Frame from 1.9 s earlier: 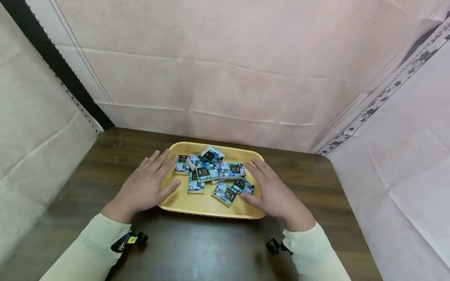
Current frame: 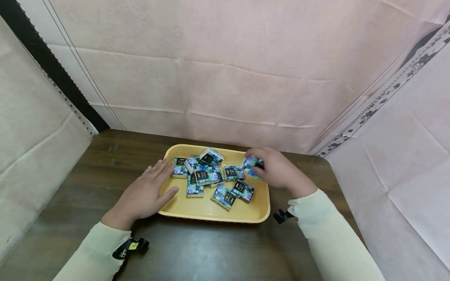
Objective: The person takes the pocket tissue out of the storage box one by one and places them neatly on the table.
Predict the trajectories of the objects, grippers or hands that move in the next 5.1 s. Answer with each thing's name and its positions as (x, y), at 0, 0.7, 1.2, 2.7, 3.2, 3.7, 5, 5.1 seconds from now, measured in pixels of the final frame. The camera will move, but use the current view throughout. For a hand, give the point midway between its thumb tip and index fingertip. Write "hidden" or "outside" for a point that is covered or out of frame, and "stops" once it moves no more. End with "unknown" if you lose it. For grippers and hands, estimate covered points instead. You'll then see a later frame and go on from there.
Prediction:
blue floral pocket tissue pack: (252, 165) (275, 179) stops
blue floral pocket tissue pack: (243, 190) (243, 190) (243, 190) (242, 191) (242, 193) (242, 190) (293, 174) (291, 177)
right hand: (247, 163) (275, 172) (274, 170) (235, 185) (235, 188) (239, 182) (295, 166) (294, 169)

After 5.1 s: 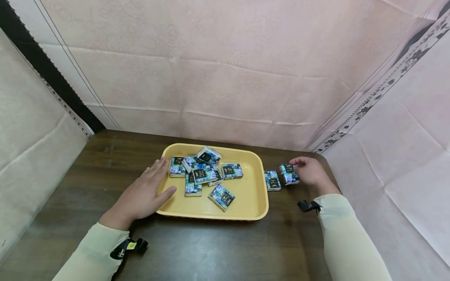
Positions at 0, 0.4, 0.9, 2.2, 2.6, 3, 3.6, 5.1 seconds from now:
blue floral pocket tissue pack: (232, 171) (232, 171) (232, 171) (232, 171) (232, 174) (236, 170) (280, 152) (298, 181)
right hand: (292, 166) (288, 173) (284, 164) (226, 167) (228, 170) (233, 167) (279, 147) (290, 163)

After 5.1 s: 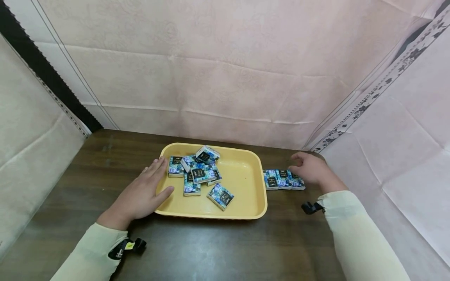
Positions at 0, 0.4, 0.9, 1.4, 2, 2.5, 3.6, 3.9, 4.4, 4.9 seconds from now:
blue floral pocket tissue pack: (221, 196) (221, 196) (221, 196) (219, 196) (228, 189) (268, 165) (308, 180) stops
right hand: (288, 162) (260, 162) (226, 180) (216, 191) (225, 184) (266, 159) (307, 174) (304, 169) (254, 158) (196, 169)

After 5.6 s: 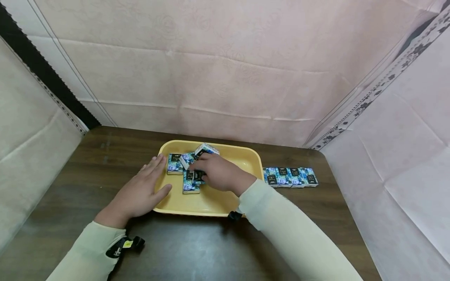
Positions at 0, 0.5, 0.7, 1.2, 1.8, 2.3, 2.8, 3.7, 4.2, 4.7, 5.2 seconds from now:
blue floral pocket tissue pack: (202, 176) (227, 163) (254, 156) (310, 160) (321, 176) stops
blue floral pocket tissue pack: (212, 174) (212, 174) (212, 174) (212, 174) (212, 174) (212, 174) (212, 174) (211, 171) (210, 175) (216, 179) (234, 173)
right hand: (194, 173) (223, 160) (249, 149) (308, 153) (320, 169) (319, 168) (277, 147) (212, 163) (209, 169) (213, 174) (232, 169)

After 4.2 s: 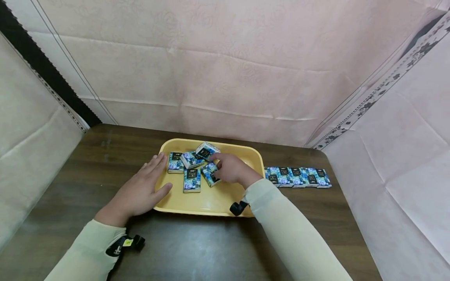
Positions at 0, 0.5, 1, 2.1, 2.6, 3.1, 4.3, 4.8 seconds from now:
blue floral pocket tissue pack: (211, 174) (217, 178) (236, 173) (277, 195) (277, 199) (277, 199) hidden (276, 195)
right hand: (209, 168) (214, 173) (234, 168) (276, 189) (275, 193) (276, 191) (216, 153) (204, 151)

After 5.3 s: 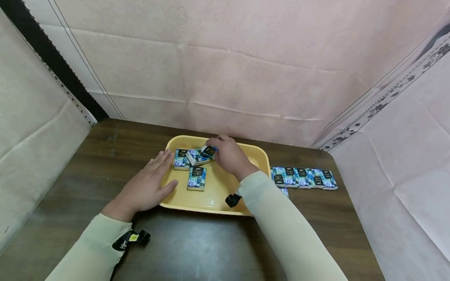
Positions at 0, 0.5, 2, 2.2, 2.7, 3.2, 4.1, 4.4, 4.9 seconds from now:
blue floral pocket tissue pack: (210, 151) (226, 151) (297, 200) stops
blue floral pocket tissue pack: (197, 178) (197, 178) (197, 178) (197, 178) (197, 178) (197, 178) (198, 180) (210, 178) (252, 172)
right hand: (210, 148) (226, 147) (297, 195) (297, 193) (266, 174) (212, 172) (198, 178) (209, 176) (253, 171)

